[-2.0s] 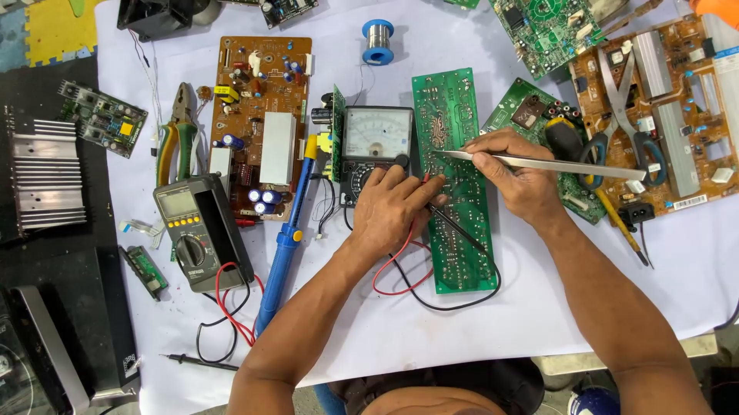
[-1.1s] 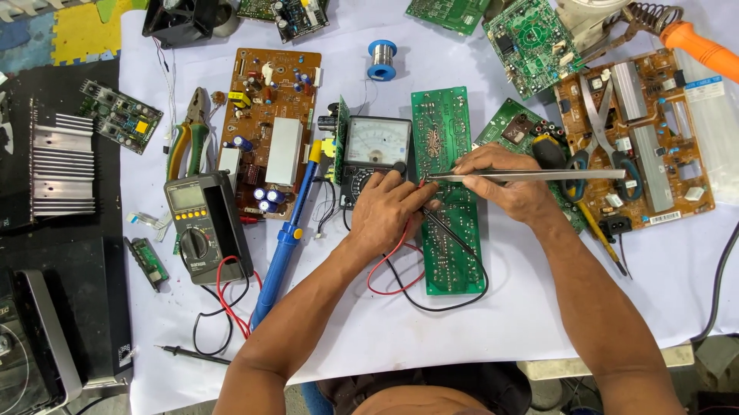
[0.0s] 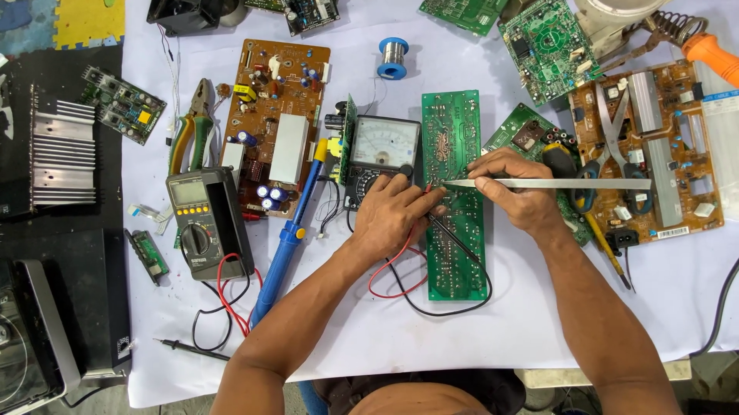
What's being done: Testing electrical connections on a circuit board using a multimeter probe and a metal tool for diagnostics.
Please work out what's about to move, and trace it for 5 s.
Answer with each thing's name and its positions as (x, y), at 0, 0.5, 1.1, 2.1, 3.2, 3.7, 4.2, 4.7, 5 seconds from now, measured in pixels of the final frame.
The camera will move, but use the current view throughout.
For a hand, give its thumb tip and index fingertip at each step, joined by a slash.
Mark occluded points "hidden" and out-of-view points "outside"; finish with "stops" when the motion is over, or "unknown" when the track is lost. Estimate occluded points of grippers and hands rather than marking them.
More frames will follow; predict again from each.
long metal tweezers: (547, 183) (551, 182) (544, 182) (545, 182) (555, 181) (571, 171) (570, 177) (571, 175) (578, 175)
left hand: (437, 207)/(443, 192) (438, 208)/(443, 192) (438, 206)/(445, 190) (438, 211)/(442, 199) (441, 211)/(432, 210) stops
right hand: (476, 179)/(475, 176) (481, 174)/(481, 172) (475, 176)/(475, 174) (468, 184)/(469, 184) (479, 176)/(479, 176) (488, 184)/(491, 188) (492, 168)/(492, 171) (492, 169)/(494, 173) (496, 168)/(499, 173)

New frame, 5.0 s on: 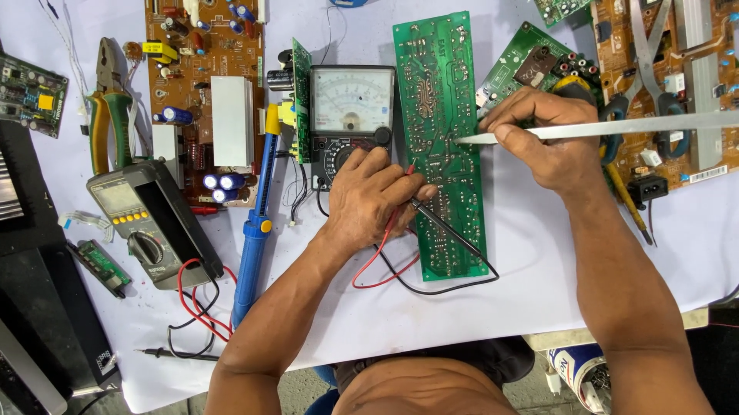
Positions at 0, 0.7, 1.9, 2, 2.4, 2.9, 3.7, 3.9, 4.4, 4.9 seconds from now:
long green circuit board: (443, 148) (443, 148) (443, 148) (443, 148) (443, 148) (443, 148) (443, 148) (445, 128) (439, 122) (439, 122)
long metal tweezers: (603, 128) (594, 137) (560, 145) (572, 140) (554, 144) (553, 150) (548, 151) (534, 153) (554, 161) (555, 159)
black multimeter probe: (446, 228) (446, 228) (446, 228) (446, 228) (445, 228) (444, 226) (441, 221) (426, 214) (449, 228) (447, 225)
red multimeter probe: (402, 196) (403, 196) (404, 196) (403, 196) (403, 196) (402, 198) (397, 193) (394, 163) (401, 189) (400, 187)
left hand: (428, 189)/(420, 186) (430, 188)/(420, 186) (429, 189)/(421, 185) (429, 189)/(421, 184) (429, 189)/(421, 184) (429, 190)/(420, 186) (423, 191)/(424, 178) (416, 172)/(420, 140) (426, 192)/(419, 185) (423, 189)/(418, 185)
right hand: (495, 125)/(499, 130) (488, 125)/(491, 131) (472, 125)/(474, 117) (475, 127)/(478, 125) (467, 125)/(472, 118) (464, 133)/(469, 126) (458, 145)/(458, 140) (456, 135)/(455, 120) (460, 146)/(460, 144) (459, 153)/(456, 152)

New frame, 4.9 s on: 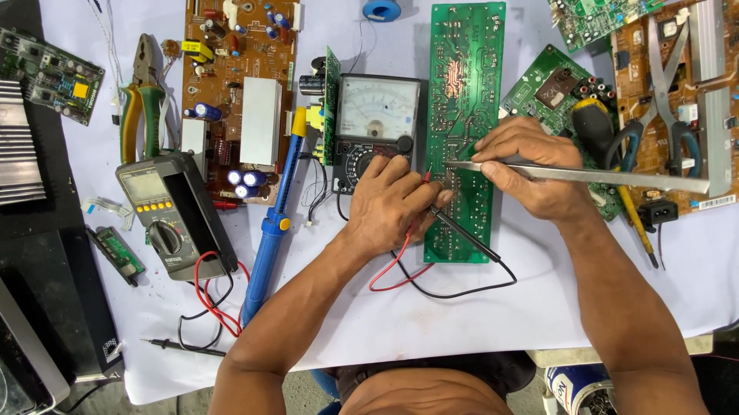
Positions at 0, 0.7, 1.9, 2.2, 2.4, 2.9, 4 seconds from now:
long metal tweezers: (576, 175) (581, 163) (579, 171) (585, 165) (590, 162) stops
black multimeter probe: (465, 233) (465, 233) (391, 242) (392, 246) (393, 247) (396, 248) (486, 212)
left hand: (444, 196)/(439, 193) (444, 195)/(438, 193) (431, 193)/(433, 199) (433, 193)/(437, 197) (433, 192)/(438, 197) (435, 194)/(440, 197) (406, 198)/(459, 169)
right hand: (481, 165)/(478, 163) (483, 173)/(484, 176) (483, 158)/(480, 158) (493, 146)/(492, 144) (489, 153)/(489, 157) (490, 164)/(492, 169) (491, 168)/(487, 163)

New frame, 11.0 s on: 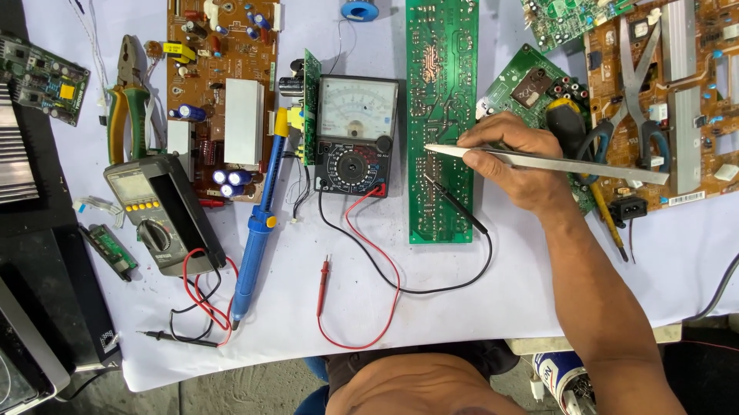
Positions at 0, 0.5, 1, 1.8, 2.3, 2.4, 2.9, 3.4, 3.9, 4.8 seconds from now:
long metal tweezers: (546, 163) (536, 175) (544, 180) (558, 175) (564, 179) (566, 168) (563, 174) (566, 171) stops
black multimeter probe: (457, 205) (457, 205) (457, 205) (391, 187) (391, 192) (391, 191) (392, 194) (393, 193) (390, 195) (395, 199)
right hand: (465, 155)/(465, 146) (454, 171)/(453, 157) (458, 172)/(460, 166) (464, 179)/(468, 178) (468, 178)/(468, 178) (471, 185)/(472, 186) (468, 182)/(465, 184) (471, 178)/(470, 178) (475, 183)/(474, 185) (471, 188)/(471, 189)

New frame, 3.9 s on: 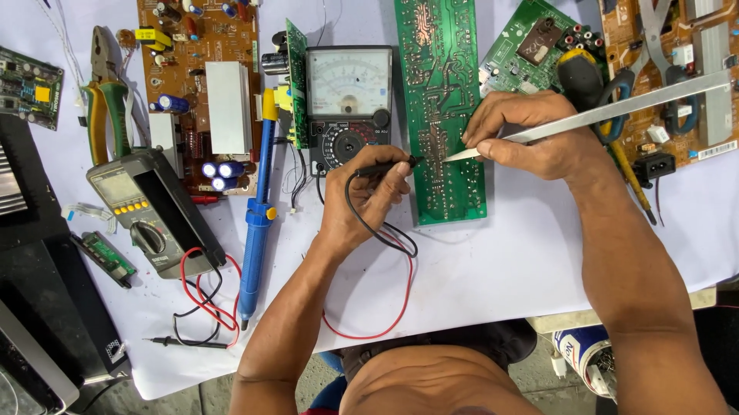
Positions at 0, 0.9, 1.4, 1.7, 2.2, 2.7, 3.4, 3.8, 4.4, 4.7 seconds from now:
long metal tweezers: (585, 118) (580, 115) (573, 124) (573, 126) (572, 127) (572, 129) (572, 131) (553, 138) (554, 135) (563, 134)
right hand: (478, 147)/(476, 150) (473, 153)/(473, 155) (466, 144)/(463, 143) (467, 139)/(467, 138) (467, 132)/(467, 131) (467, 133)/(467, 130) (466, 130)/(468, 127) (458, 125)/(460, 114) (464, 127)/(463, 109) (468, 119)/(467, 110)

